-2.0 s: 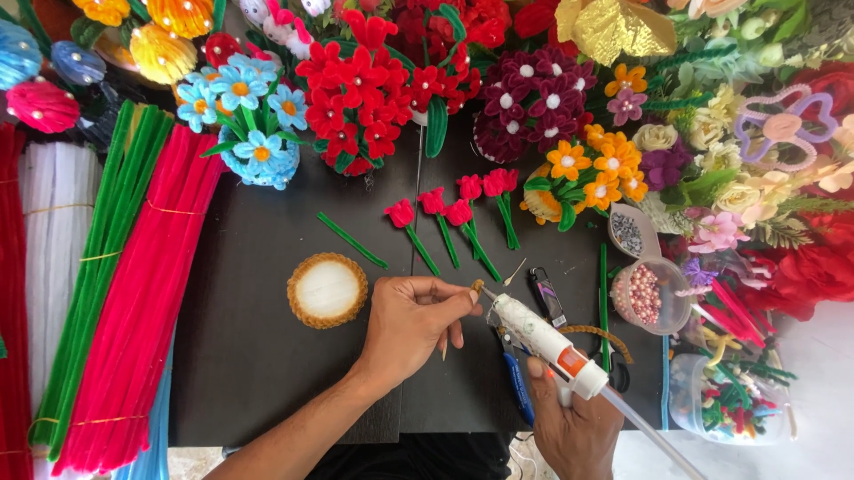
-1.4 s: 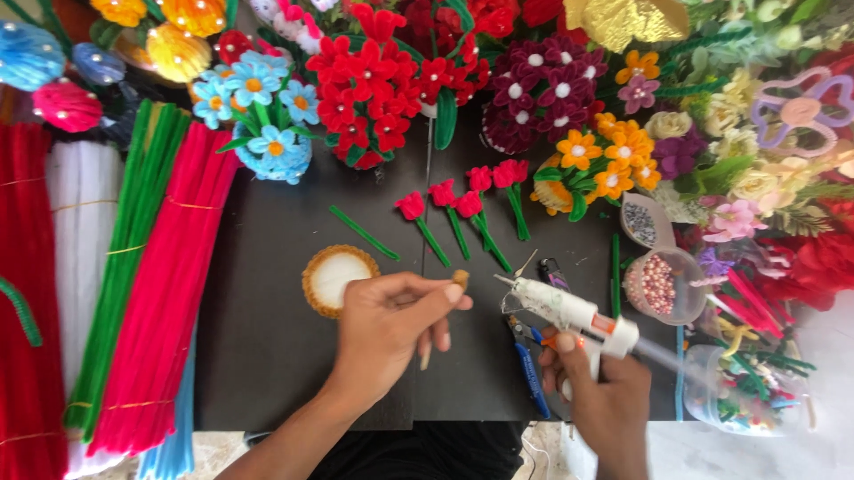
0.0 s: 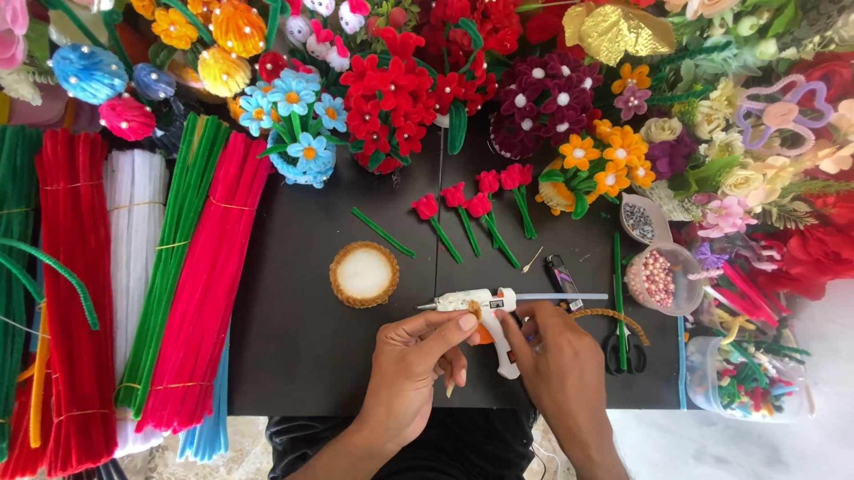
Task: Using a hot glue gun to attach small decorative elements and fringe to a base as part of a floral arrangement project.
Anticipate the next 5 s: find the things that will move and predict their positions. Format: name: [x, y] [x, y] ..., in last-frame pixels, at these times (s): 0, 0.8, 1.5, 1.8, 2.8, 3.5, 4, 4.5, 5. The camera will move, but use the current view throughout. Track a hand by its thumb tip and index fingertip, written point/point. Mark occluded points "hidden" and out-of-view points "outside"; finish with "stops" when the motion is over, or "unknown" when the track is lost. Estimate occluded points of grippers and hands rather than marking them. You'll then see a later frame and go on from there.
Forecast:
small brown pipe-cleaner coil: [474, 309] [508, 310] [509, 308] [531, 306] [483, 305] [489, 286] [480, 283] hidden hidden
cream basket with brown braided rim: [363, 273] [363, 273] [363, 273] [363, 273] [417, 271] [441, 261] stops
thin wooden stick: [450, 388] [480, 389] hidden hidden hidden hidden hidden hidden hidden
left hand: [471, 318]/[482, 323] [507, 319]/[517, 319] [507, 325]/[517, 311] [432, 321]/[410, 316] [409, 284]/[424, 241] [469, 280]/[467, 223] [470, 279]/[465, 233] [473, 277]/[466, 235] [474, 272]/[463, 236]
right hand: [500, 320]/[519, 322] [516, 324]/[517, 315] [515, 314]/[514, 309] [542, 311]/[542, 304] [489, 307]/[488, 317] [500, 296]/[495, 298] [489, 287]/[483, 288] stops

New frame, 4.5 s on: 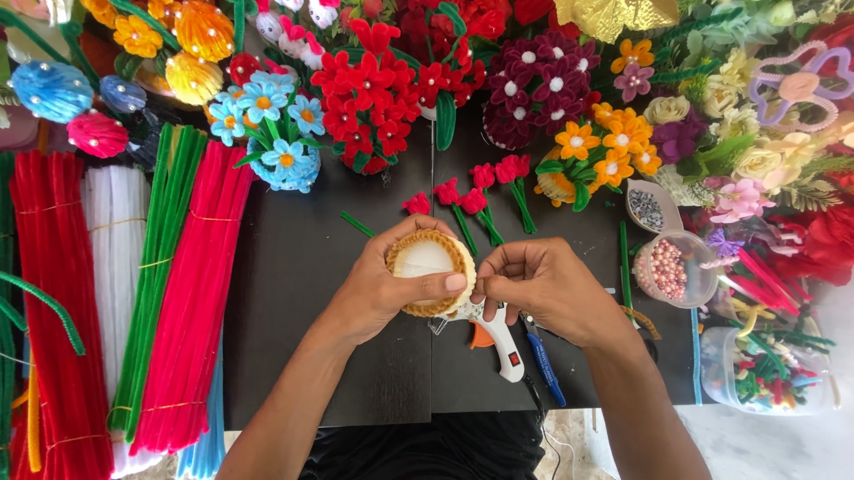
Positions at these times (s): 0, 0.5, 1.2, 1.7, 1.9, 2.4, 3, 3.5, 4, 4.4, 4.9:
left hand: [465, 286]/[458, 240] [466, 279]/[454, 239] [455, 263]/[444, 229] [452, 258]/[442, 222] [452, 257]/[441, 223] [453, 259]/[444, 227] [451, 259]/[446, 228] [452, 262]/[446, 227] [450, 262]/[445, 227] [452, 266]/[443, 227] [454, 268]/[443, 228]
right hand: [483, 291]/[476, 292] [484, 286]/[473, 289] [484, 262]/[470, 277] [483, 265]/[466, 274] [481, 265]/[468, 277] [481, 266]/[468, 278] [481, 267]/[468, 280] [486, 269]/[467, 278] [487, 269]/[467, 274] [486, 273]/[464, 270] [487, 276]/[467, 274]

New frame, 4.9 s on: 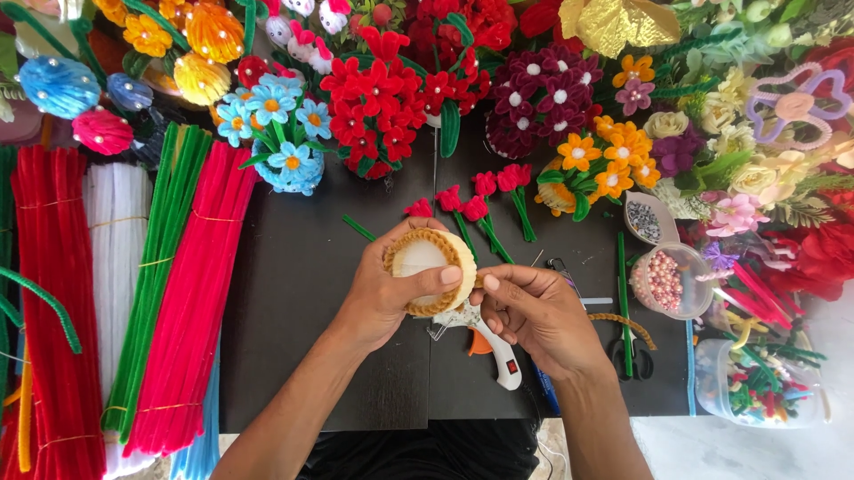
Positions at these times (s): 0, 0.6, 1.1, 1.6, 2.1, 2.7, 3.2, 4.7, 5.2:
small brown pipe-cleaner coil: [479, 280] [477, 280] [473, 272] [458, 261] [467, 272] [473, 280] [475, 284] stops
cream basket with brown braided rim: [430, 271] [429, 271] [420, 265] [406, 257] [414, 265] [418, 274] [420, 279] [426, 278] [428, 277]
left hand: [457, 275]/[447, 235] [456, 274]/[445, 234] [444, 265]/[434, 227] [416, 255]/[419, 218] [438, 269]/[429, 230] [443, 278]/[434, 241] [443, 286]/[438, 243] [457, 291]/[447, 239] [458, 288]/[445, 239]
right hand: [490, 283]/[469, 281] [488, 281]/[468, 278] [491, 277]/[468, 278] [539, 298]/[538, 301] [536, 311]/[519, 336] [492, 275]/[472, 271] [486, 284]/[473, 274] [487, 287]/[477, 267] [488, 286]/[479, 266]

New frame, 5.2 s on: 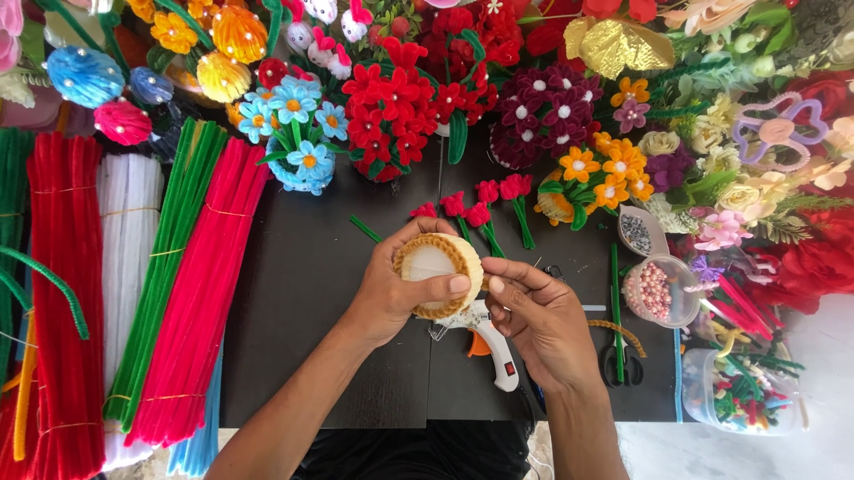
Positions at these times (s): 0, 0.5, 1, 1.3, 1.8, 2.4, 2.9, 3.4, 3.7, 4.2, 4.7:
small brown pipe-cleaner coil: [486, 284] [429, 265] [448, 275] [468, 284] [479, 289] [480, 292] [481, 291] [479, 289] [480, 287] [467, 261] [469, 268]
cream basket with brown braided rim: [438, 275] [394, 254] [410, 261] [424, 272] [428, 283] [430, 287] [431, 287] [429, 285] [428, 284] [419, 260] [420, 261]
left hand: [467, 286]/[455, 239] [366, 229]/[426, 214] [389, 242]/[440, 226] [420, 269]/[443, 240] [442, 290]/[441, 251] [451, 297]/[440, 251] [452, 297]/[440, 250] [449, 291]/[441, 249] [447, 291]/[439, 249] [421, 248]/[432, 216] [432, 250]/[434, 234]
right hand: [493, 286]/[483, 268] [504, 296]/[508, 267] [476, 297]/[466, 293] [482, 289]/[461, 283] [489, 290]/[469, 289] [489, 293]/[471, 288] [489, 294]/[471, 288] [489, 290]/[470, 285] [494, 286]/[472, 286] [466, 308]/[457, 297] [467, 306]/[460, 297]

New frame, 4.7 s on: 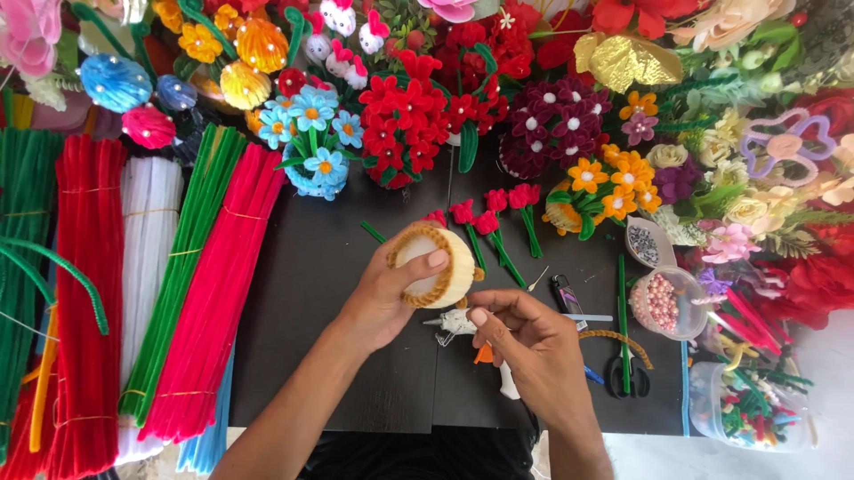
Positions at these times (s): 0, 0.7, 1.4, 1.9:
cream basket with brown braided rim: [431, 267] [456, 289] [444, 292] [401, 282]
left hand: [444, 256]/[445, 241] [474, 236]/[484, 272] [456, 229]/[484, 232] [393, 243]/[402, 246]
right hand: [476, 311]/[469, 303] [495, 332]/[485, 327] [472, 337]/[492, 263] [400, 310]/[415, 230]

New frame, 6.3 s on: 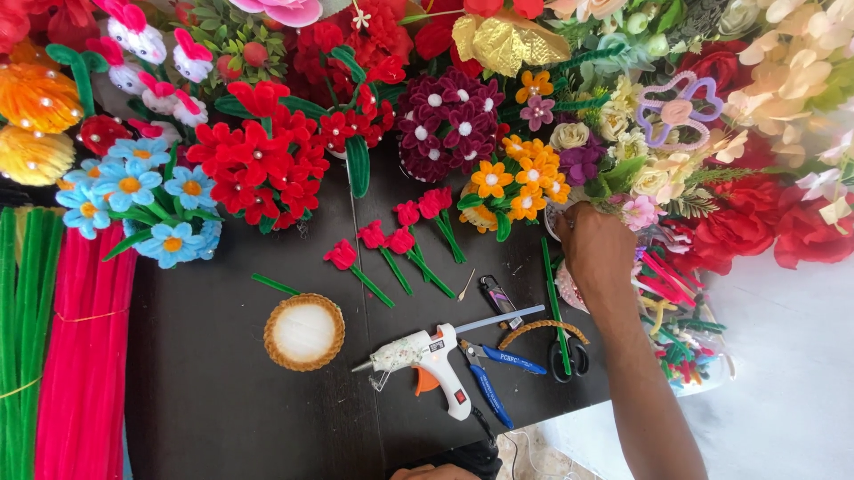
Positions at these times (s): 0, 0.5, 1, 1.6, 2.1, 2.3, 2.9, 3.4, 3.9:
thin wooden stick: hidden hidden [454, 478] hidden hidden hidden hidden outside outside
right hand: [560, 224]/[569, 224] [518, 306]/[515, 313] [479, 433]/[466, 410] [563, 218]/[566, 228] [550, 213]/[570, 238] [551, 210]/[569, 236] [557, 210]/[569, 225] [450, 380]/[452, 374] [391, 428]/[396, 411]

